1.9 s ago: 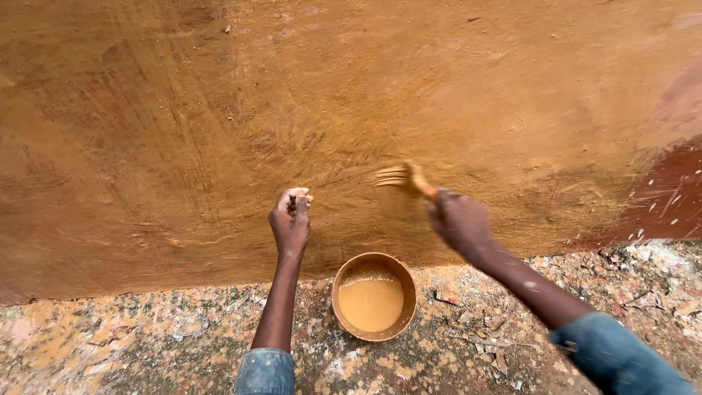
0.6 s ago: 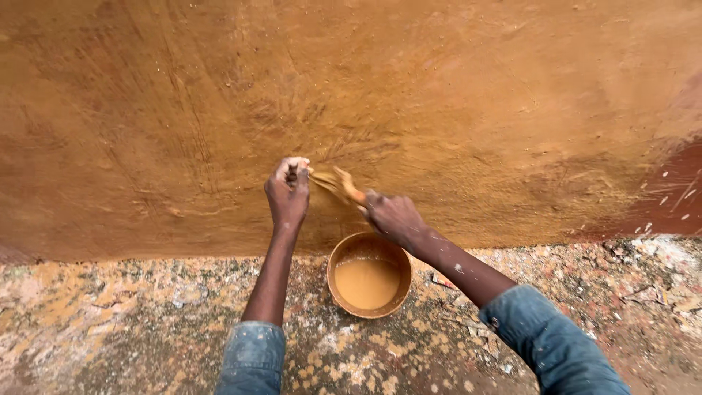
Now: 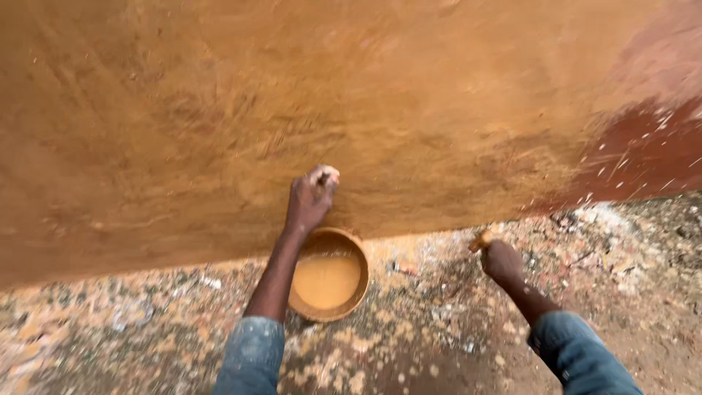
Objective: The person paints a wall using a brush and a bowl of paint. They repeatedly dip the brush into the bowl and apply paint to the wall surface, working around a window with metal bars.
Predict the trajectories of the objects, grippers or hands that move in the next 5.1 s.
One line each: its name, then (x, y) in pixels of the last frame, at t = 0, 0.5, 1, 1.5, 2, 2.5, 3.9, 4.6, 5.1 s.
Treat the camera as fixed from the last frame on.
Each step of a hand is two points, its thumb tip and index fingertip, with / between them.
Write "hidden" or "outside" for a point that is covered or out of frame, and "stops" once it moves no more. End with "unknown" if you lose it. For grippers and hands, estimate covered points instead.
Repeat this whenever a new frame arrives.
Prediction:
paint-covered brush with orange handle: (483, 239) (380, 238) (479, 210) (420, 212) (392, 207) (357, 259) (200, 100) (272, 187) (362, 121)
left hand: (332, 182)/(333, 178) (349, 175)/(348, 173) (353, 181)/(354, 179) (378, 199)/(374, 187) (361, 198)/(357, 193) (299, 238)/(292, 230) (190, 171)/(196, 163) (208, 178)/(181, 174) (242, 164)/(231, 157)
right hand: (480, 250)/(481, 259) (401, 255)/(398, 254) (486, 222)/(479, 236) (439, 224)/(435, 237) (421, 223)/(416, 222) (386, 278)/(373, 259) (234, 108)/(221, 98) (294, 206)/(295, 193) (373, 150)/(370, 134)

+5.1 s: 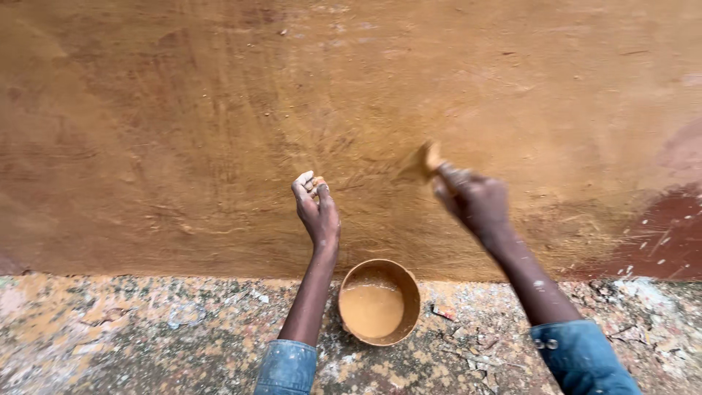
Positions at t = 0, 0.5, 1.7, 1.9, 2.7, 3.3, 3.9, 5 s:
paint-covered brush with orange handle: (432, 159) (416, 151) (618, 80) (555, 81) (381, 178) (630, 100) (393, 122) (499, 119)
left hand: (319, 181)/(309, 174) (317, 165)/(303, 155) (350, 169)/(342, 158) (342, 170)/(336, 159) (329, 172)/(324, 160) (357, 175)/(357, 166) (309, 163)/(310, 154) (281, 175)/(264, 170)
right hand: (438, 185)/(438, 170) (418, 190)/(412, 177) (619, 118)/(624, 109) (556, 122)/(558, 119) (404, 191)/(399, 180) (642, 129)/(657, 116) (406, 149)/(404, 138) (511, 150)/(517, 142)

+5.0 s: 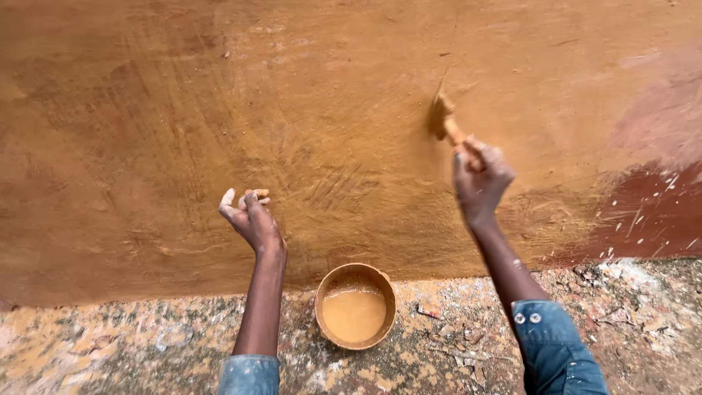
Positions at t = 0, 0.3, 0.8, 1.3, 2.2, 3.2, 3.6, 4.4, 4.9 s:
paint-covered brush with orange handle: (446, 120) (434, 135) (381, 186) (326, 264) (357, 317) (522, 163) (475, 185) (302, 257) (381, 309)
left hand: (248, 195)/(231, 191) (257, 195)/(238, 190) (276, 203)/(245, 196) (300, 207)/(295, 198) (324, 244)/(322, 235) (308, 207)/(306, 202) (321, 200)/(320, 197) (257, 220)/(264, 216) (304, 243)/(303, 237)
right hand: (462, 148)/(467, 140) (426, 177)/(440, 164) (380, 210)/(379, 217) (339, 268)/(355, 273) (369, 313)/(373, 310) (529, 186)/(535, 201) (483, 194)/(473, 204) (316, 266)/(314, 248) (397, 301)/(389, 301)

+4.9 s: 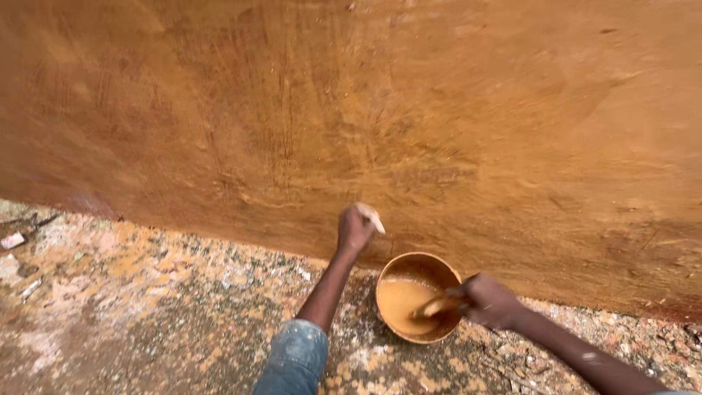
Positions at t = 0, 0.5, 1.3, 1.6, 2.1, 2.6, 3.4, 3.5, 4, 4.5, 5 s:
paint-covered brush with orange handle: (437, 305) (409, 329) (414, 131) (487, 85) (338, 170) (475, 84) (358, 192) (377, 165) (489, 169) (382, 307) (399, 294)
left hand: (371, 219)/(371, 213) (375, 228)/(381, 222) (354, 165)/(352, 163) (353, 172)/(349, 166) (326, 173)/(334, 166) (320, 163)/(321, 161) (331, 144)/(350, 154) (338, 148)/(352, 156) (371, 187)/(373, 184) (388, 239)/(382, 227) (402, 229)/(395, 221)
right hand: (456, 303)/(447, 300) (424, 327)/(429, 326) (442, 155)/(434, 147) (476, 140)/(495, 115) (341, 202)/(347, 198) (462, 133)/(469, 122) (372, 198)/(372, 202) (401, 171)/(392, 194) (500, 209)/(507, 208) (398, 316)/(401, 318) (414, 303)/(425, 305)

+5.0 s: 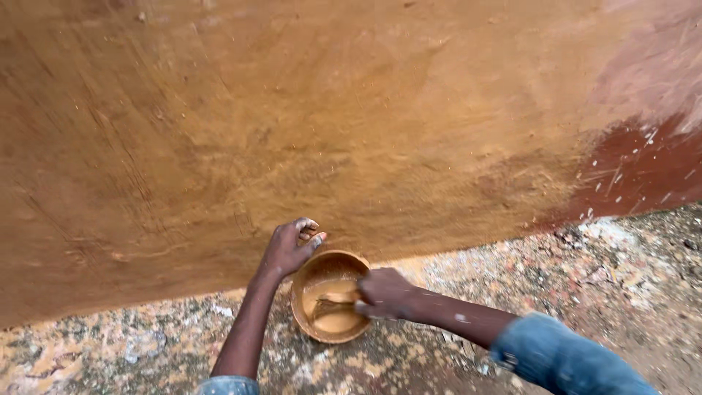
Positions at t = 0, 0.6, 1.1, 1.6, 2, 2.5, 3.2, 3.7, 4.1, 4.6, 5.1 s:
paint-covered brush with orange handle: (343, 300) (364, 284) (362, 202) (505, 170) (311, 203) (403, 166) (345, 180) (321, 218) (367, 288) (347, 317) (263, 163)
left hand: (323, 237)/(315, 229) (330, 219)/(327, 217) (293, 197)/(278, 188) (284, 196)/(275, 187) (279, 188)/(265, 178) (284, 190)/(273, 181) (274, 189)/(268, 181) (261, 199)/(255, 188) (308, 249)/(300, 230) (306, 268)/(303, 248) (154, 173)/(136, 159)
right hand: (361, 303)/(372, 300) (399, 290)/(402, 295) (394, 220)/(395, 235) (495, 188)/(480, 200) (328, 228)/(329, 237) (411, 200)/(406, 208) (344, 211)/(338, 216) (343, 250)/(351, 249) (396, 295)/(390, 290) (363, 319)/(366, 314) (301, 169)/(288, 149)

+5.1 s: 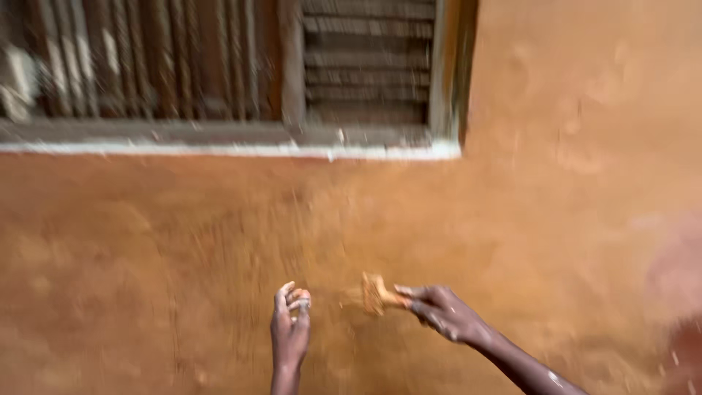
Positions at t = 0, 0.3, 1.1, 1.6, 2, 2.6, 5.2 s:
paint-covered brush with orange handle: (376, 294) (305, 176) (399, 250) (258, 281) (440, 241) (366, 251) hidden
left hand: (305, 290)/(290, 280) (299, 215)/(272, 203) (275, 223)/(251, 212) (223, 212)/(213, 208) (277, 225)/(261, 217) (263, 233)/(249, 227) unknown
right hand: (403, 301)/(392, 288) (333, 188)/(329, 174) (392, 275)/(402, 257) (278, 309)/(270, 284) (437, 274)/(449, 264) (346, 269)/(344, 293) outside

